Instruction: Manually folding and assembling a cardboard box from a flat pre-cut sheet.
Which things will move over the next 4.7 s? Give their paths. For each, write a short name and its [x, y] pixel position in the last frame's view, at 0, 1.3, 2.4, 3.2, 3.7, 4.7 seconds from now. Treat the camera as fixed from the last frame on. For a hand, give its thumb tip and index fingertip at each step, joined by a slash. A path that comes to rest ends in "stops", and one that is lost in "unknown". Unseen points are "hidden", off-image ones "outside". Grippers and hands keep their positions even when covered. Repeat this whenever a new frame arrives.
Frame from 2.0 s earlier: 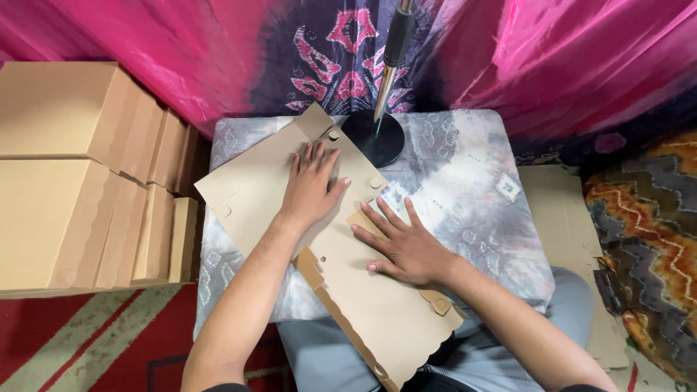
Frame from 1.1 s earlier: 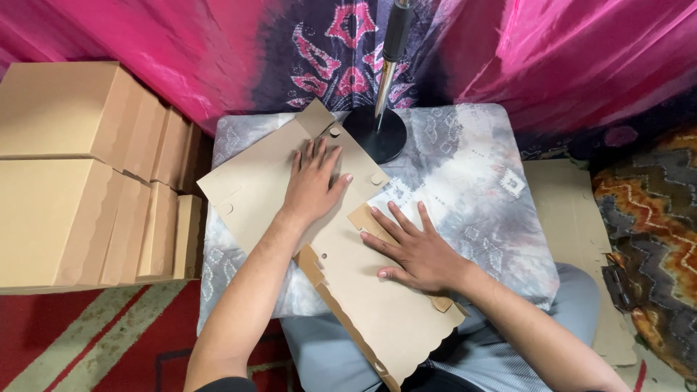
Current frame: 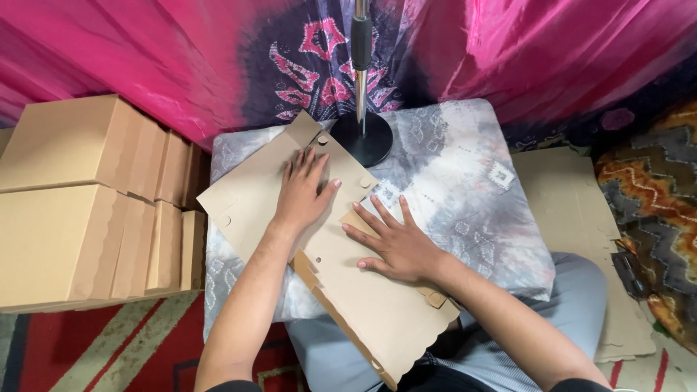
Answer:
left hand: [339, 181]/[327, 156] [311, 183]/[315, 163] [316, 175]/[313, 169] [305, 167]/[305, 162] [297, 172]/[297, 168] [304, 168]/[303, 168]
right hand: [356, 265]/[342, 228] [382, 271]/[366, 240] [365, 255]/[350, 228] [362, 253]/[345, 225] stops

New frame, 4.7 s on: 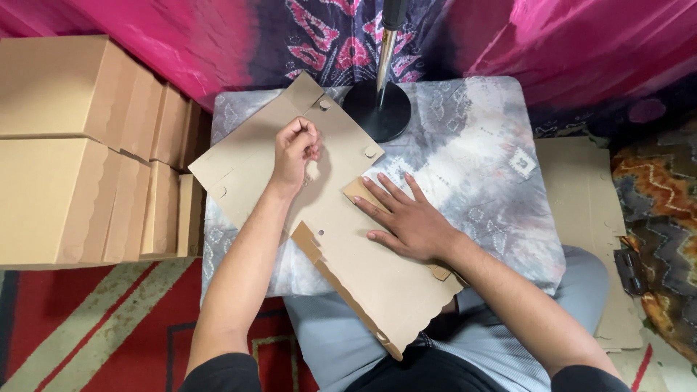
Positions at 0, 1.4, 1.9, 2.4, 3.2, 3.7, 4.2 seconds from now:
left hand: [317, 137]/[315, 137] [327, 141]/[330, 140] [329, 145]/[331, 144] [328, 134]/[323, 144] [305, 117]/[311, 140] [312, 120]/[314, 138] [320, 139]/[320, 140]

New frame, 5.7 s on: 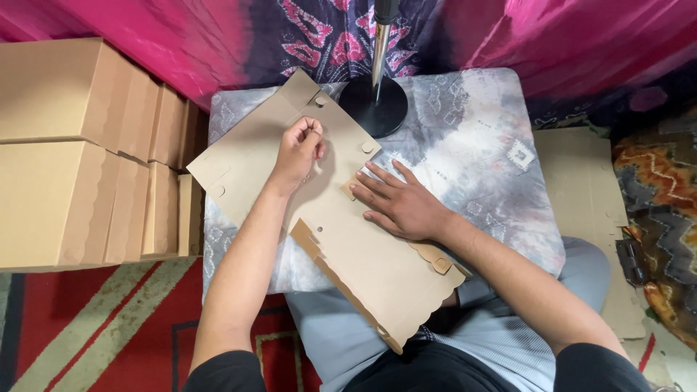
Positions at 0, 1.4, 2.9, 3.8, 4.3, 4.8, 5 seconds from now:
right hand: [367, 216]/[350, 188] [378, 225]/[360, 196] [371, 217]/[353, 188] [369, 220]/[353, 190] [376, 224]/[358, 196] [376, 224]/[359, 195] [360, 214]/[344, 185]

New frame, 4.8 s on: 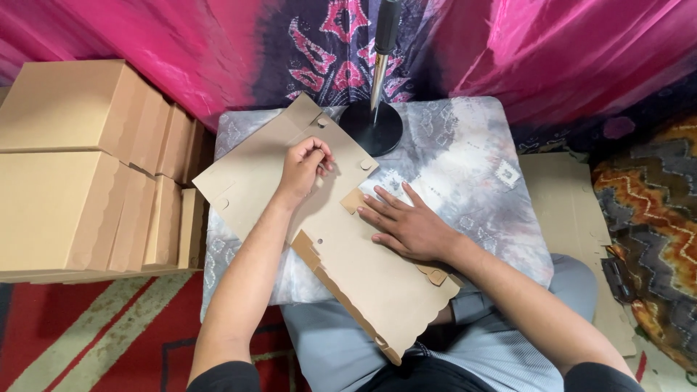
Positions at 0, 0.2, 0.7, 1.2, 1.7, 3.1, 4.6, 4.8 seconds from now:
right hand: [374, 238]/[357, 210] [358, 227]/[344, 200] [380, 236]/[364, 210] [393, 234]/[375, 211] [376, 225]/[362, 197] [418, 258]/[405, 218] [411, 248]/[390, 198] [412, 248]/[385, 201]

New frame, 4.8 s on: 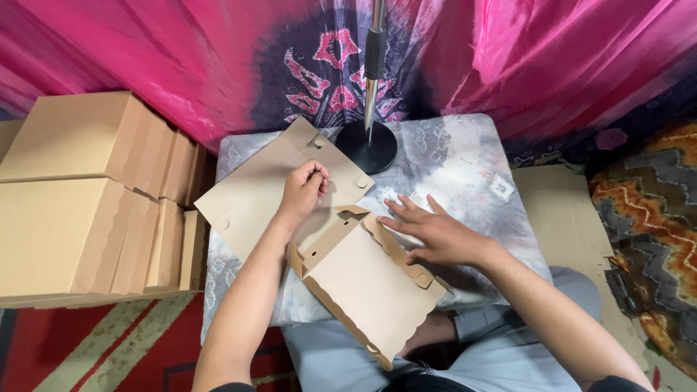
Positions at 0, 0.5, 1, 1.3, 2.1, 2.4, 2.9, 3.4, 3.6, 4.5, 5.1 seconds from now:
flat pre-cut cardboard box sheet: [327, 223] [327, 232] [326, 233] [327, 234] [327, 234] [328, 234] [328, 232] [330, 233] [330, 232] [318, 248] [311, 250]
left hand: [320, 176]/[328, 180] [320, 176]/[328, 181] [320, 177]/[329, 181] [320, 178]/[329, 182] [320, 178]/[329, 183] [320, 177]/[329, 183] [321, 177]/[329, 183] [323, 177]/[331, 184] [322, 178]/[331, 184] [299, 206]/[307, 204] [226, 230]/[191, 221]
right hand: [407, 264]/[379, 219] [393, 251]/[376, 224] [368, 244]/[355, 217] [390, 258]/[375, 235] [430, 274]/[418, 272] [436, 281]/[422, 275] [412, 295]/[404, 256] [404, 302]/[402, 255] [412, 310]/[410, 261] [436, 295]/[408, 280] [433, 319]/[404, 308]

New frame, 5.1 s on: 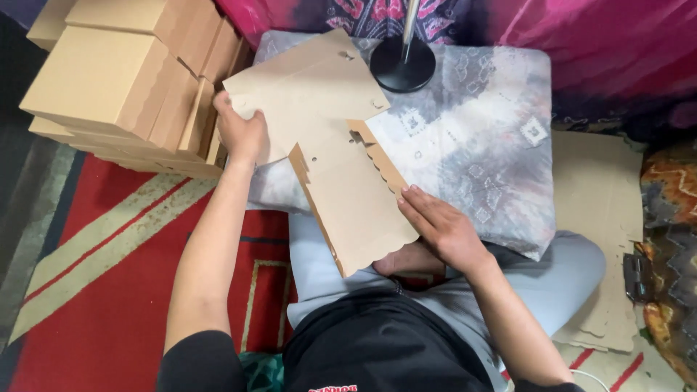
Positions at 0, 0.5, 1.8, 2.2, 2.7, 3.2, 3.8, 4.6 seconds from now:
flat pre-cut cardboard box sheet: [327, 139] [311, 106] [304, 96] stops
left hand: [256, 113]/[227, 95] [207, 53]/[163, 26] [371, 142]/[368, 120] [372, 142]/[368, 120] [366, 141]/[368, 120] stops
right hand: [421, 217]/[397, 201] [410, 201]/[397, 181] [376, 214]/[391, 171] [379, 212]/[392, 171] [350, 167]/[367, 131] [371, 214]/[380, 166] [381, 229]/[388, 184] [372, 200]/[374, 159]

